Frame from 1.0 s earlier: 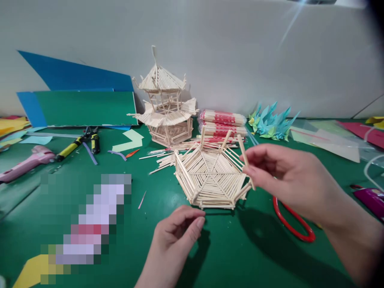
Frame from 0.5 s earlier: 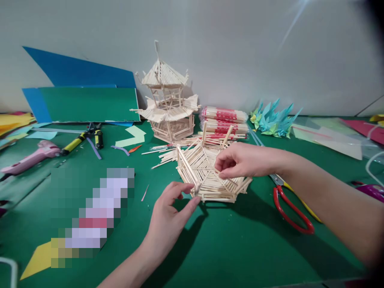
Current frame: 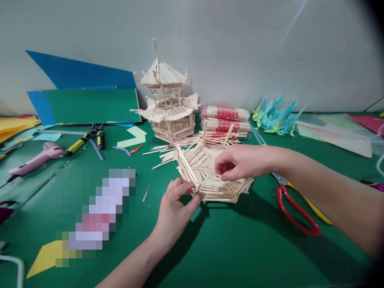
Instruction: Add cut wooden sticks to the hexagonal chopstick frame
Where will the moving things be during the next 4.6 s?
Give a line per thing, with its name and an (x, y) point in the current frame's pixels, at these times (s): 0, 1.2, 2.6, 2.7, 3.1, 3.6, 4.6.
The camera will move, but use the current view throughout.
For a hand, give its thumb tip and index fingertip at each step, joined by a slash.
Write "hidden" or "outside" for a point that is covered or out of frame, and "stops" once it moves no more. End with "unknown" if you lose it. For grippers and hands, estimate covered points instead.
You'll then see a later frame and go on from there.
wooden stick: (205, 178) (211, 186) (223, 185) stops
left hand: (201, 193)/(201, 191) (202, 191)/(204, 188) (208, 200)/(221, 184) (208, 199)/(221, 183) (211, 196)/(219, 186) (210, 191)/(216, 186) (215, 190)/(218, 186)
right hand: (227, 179)/(224, 181) (230, 186)/(224, 188) (230, 184)/(223, 188) (229, 182)/(223, 187) (258, 174)/(242, 165) (241, 190)/(238, 185) (242, 190)/(237, 190)

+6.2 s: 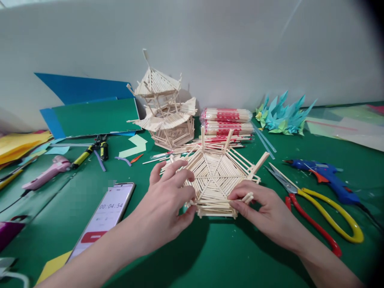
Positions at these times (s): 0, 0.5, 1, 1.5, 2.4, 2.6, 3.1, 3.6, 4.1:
wooden stick: (213, 203) (213, 202) (212, 203) (214, 200) (227, 194) (251, 211) (253, 233) (224, 224) (231, 233)
left hand: (192, 200)/(194, 207) (191, 202)/(192, 206) (188, 203)/(190, 207) (191, 201)/(194, 206) (214, 209)/(217, 181) (234, 226)/(255, 214) (256, 239)/(273, 274) (222, 193)/(227, 195) (231, 197)/(237, 204)
right hand: (233, 202)/(231, 206) (232, 202)/(231, 206) (233, 201)/(231, 206) (233, 200)/(232, 204) (247, 200)/(245, 196) (252, 218)/(248, 212) (263, 230)/(258, 223) (283, 208)/(276, 198) (298, 206)/(288, 197)

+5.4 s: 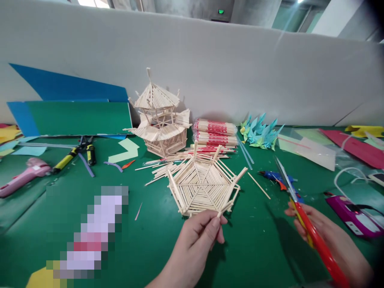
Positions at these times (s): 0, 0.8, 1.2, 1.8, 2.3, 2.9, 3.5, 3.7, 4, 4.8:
wooden stick: (220, 214) (218, 220) (219, 221) (220, 226) (222, 233) (225, 240) (223, 238) (224, 238) (225, 237) (227, 241)
scissors with red and yellow handles: (295, 202) (249, 238) (246, 239) (245, 244) (245, 250) (245, 256) (241, 255) (242, 255) stops
left hand: (223, 217)/(227, 229) (219, 225)/(223, 236) (218, 228)/(226, 239) (220, 232)/(230, 243) (220, 240)/(229, 254) (222, 246)/(230, 261) (219, 246)/(228, 255) (220, 247)/(229, 254) (220, 244)/(229, 256) (219, 250)/(227, 253)
right hand: (302, 217)/(291, 209) (265, 269)/(255, 229) (261, 271)/(250, 229) (259, 279)/(248, 234) outside/(242, 245) outside/(241, 251) outside/(239, 253) outside/(240, 260) outside/(238, 257) (237, 271)/(232, 253)

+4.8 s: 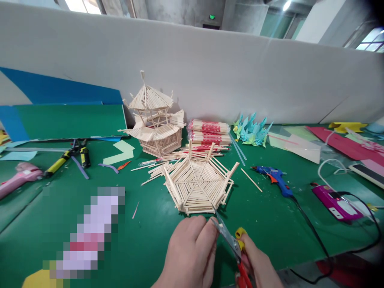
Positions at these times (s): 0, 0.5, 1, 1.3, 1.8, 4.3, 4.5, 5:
scissors with red and yellow handles: (237, 246) (234, 243) (236, 245) (235, 244) (237, 246) hidden (229, 252) (228, 245)
left hand: (212, 234)/(219, 238) (212, 233)/(221, 245) (213, 232)/(221, 243) (216, 234)/(226, 247) (213, 228)/(215, 249) (210, 232)/(215, 248) (210, 233)/(218, 250) (207, 230)/(214, 238)
right hand: (230, 258)/(226, 243) (231, 269)/(231, 232) (233, 273)/(227, 240) (231, 273)/(231, 236) (230, 266)/(227, 247) unknown

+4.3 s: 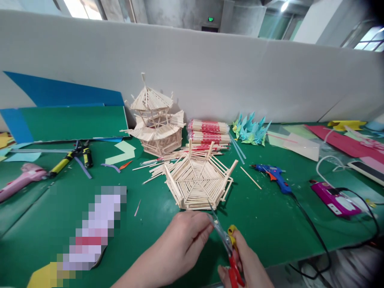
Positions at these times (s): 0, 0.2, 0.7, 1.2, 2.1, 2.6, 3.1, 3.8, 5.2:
wooden stick: (213, 224) (213, 226) (215, 225) (216, 224) hidden hidden hidden hidden (217, 232)
scissors with red and yellow handles: hidden (229, 247) (228, 241) (229, 246) (227, 248) (227, 247) (226, 244) (223, 242) (262, 206)
left hand: (209, 226)/(214, 241) (209, 227)/(217, 243) (207, 224)/(213, 232) (208, 229)/(210, 248) (212, 230)/(211, 233) (210, 228)/(210, 233) (209, 229)/(211, 229) (206, 228)/(209, 224) (211, 232)/(220, 238)

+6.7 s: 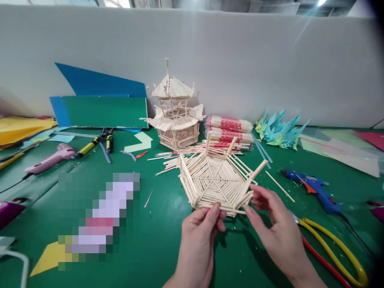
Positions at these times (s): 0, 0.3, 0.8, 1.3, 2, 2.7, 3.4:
wooden stick: (221, 208) (219, 204) (218, 201) stops
left hand: (220, 204)/(224, 209) (217, 200)/(222, 204) (217, 198)/(220, 202) (218, 197)/(221, 200) (217, 196)/(220, 202) (217, 197)/(218, 201) (219, 199)/(221, 203)
right hand: (250, 207)/(252, 191) (243, 212)/(241, 193) (241, 206)/(237, 197) (241, 206)/(237, 198) (242, 204)/(239, 203) (241, 204)/(238, 204) (240, 205)/(236, 200)

